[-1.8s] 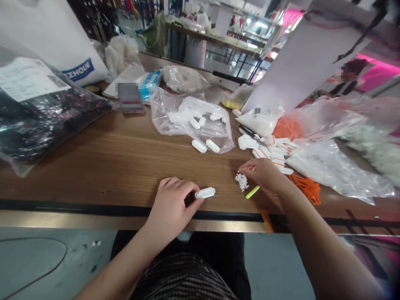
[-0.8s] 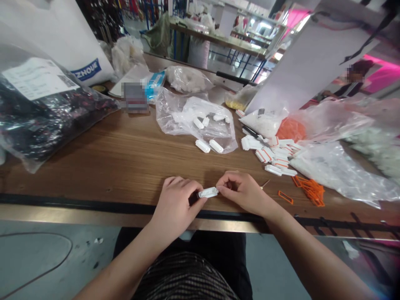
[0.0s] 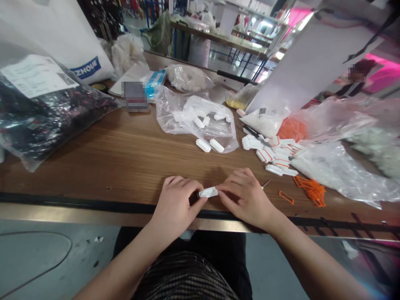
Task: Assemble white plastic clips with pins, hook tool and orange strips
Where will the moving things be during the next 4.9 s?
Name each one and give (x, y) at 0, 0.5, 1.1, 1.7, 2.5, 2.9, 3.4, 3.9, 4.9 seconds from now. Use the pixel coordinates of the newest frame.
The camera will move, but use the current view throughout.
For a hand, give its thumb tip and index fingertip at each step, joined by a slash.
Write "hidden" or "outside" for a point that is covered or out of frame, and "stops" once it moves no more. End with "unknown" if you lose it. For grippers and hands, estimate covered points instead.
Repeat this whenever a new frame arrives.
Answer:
right hand: (220, 190)/(217, 193) (253, 175)/(250, 177) (252, 179)/(253, 183) (257, 174)/(254, 177) (262, 175)/(260, 179) (259, 175)/(258, 178) (215, 191)/(217, 196) (215, 190)/(217, 195) (257, 166)/(261, 178)

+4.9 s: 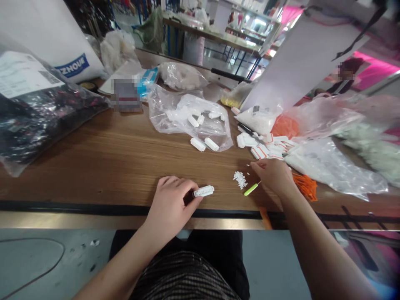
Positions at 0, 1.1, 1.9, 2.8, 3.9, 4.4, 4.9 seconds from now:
tiny white pin: (248, 165) (212, 188) hidden hidden hidden hidden hidden
tiny white pin: (248, 173) (248, 173) (248, 173) (248, 173) (212, 187) hidden hidden
right hand: (252, 163)/(256, 175) (212, 188)/(214, 193) (213, 193)/(209, 196) (252, 169)/(251, 174) (213, 187)/(214, 192) (216, 188)/(211, 191) (249, 173)/(246, 177)

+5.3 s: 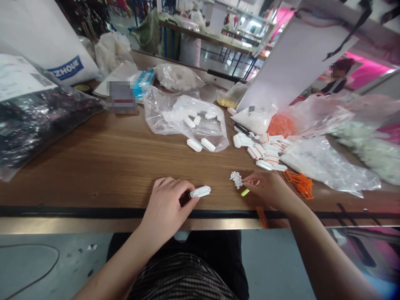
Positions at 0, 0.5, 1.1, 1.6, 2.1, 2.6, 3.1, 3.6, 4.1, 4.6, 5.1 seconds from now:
right hand: (247, 184)/(244, 186) (251, 177)/(250, 181) (250, 178)/(250, 182) (210, 188)/(211, 194) (212, 190)/(210, 195) (226, 185)/(220, 186) (246, 179)/(244, 183) (243, 180)/(244, 184) (209, 189)/(212, 195) stops

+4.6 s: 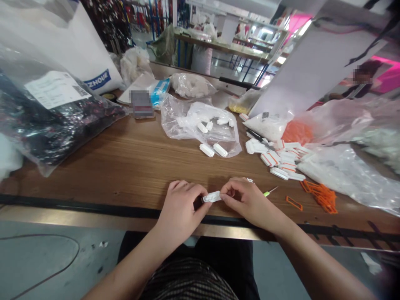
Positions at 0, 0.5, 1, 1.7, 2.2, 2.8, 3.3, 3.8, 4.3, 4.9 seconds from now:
white plastic clip: (212, 197) (212, 197) (212, 197) (212, 197) (214, 196) (214, 198) (213, 197) (212, 202) (211, 203) (214, 205)
green-handled hook tool: (266, 194) (266, 194) (266, 194) (266, 194) (266, 194) (276, 197) (298, 208) (282, 204) stops
left hand: (210, 200)/(206, 201) (210, 199)/(206, 201) (210, 199)/(207, 201) (210, 200)/(207, 202) (208, 199)/(206, 200) (206, 201)/(206, 201) (207, 201)/(206, 200) (206, 207)/(205, 204) (206, 208)/(204, 204) (210, 211)/(212, 206)
right hand: (221, 194)/(224, 200) (222, 194)/(224, 201) (220, 193)/(224, 202) (226, 198)/(220, 201) (270, 193)/(259, 188) (272, 190)/(268, 194) (269, 205)/(261, 206) (266, 204)/(260, 206) (268, 204)/(260, 208) (266, 203)/(258, 203)

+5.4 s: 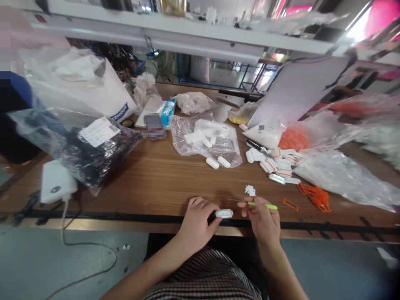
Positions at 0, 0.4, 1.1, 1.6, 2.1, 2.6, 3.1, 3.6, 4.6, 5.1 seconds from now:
green-handled hook tool: (263, 205) (257, 209) (252, 210) (250, 214) (250, 210) (251, 210) (247, 211) (251, 212) (236, 218) (259, 212)
right hand: (256, 199)/(247, 201) (244, 203)/(236, 216) (239, 205)/(232, 219) (237, 207)/(232, 220) (238, 205)/(231, 218) (240, 203)/(232, 217) (236, 203)/(230, 217) (239, 204)/(231, 217) (228, 217)/(219, 213) (239, 203)/(237, 198)

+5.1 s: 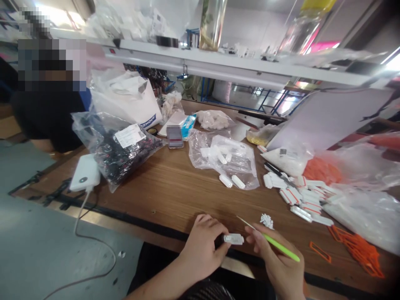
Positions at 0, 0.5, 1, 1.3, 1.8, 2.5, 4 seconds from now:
green-handled hook tool: (281, 247) (286, 239) (285, 248) (289, 247) (282, 245) (272, 243) (266, 247)
right hand: (253, 232)/(251, 225) (262, 229)/(255, 234) (265, 229)/(257, 222) (267, 228)/(257, 228) (260, 229)/(250, 228) (253, 233)/(243, 246) (246, 235)/(238, 248)

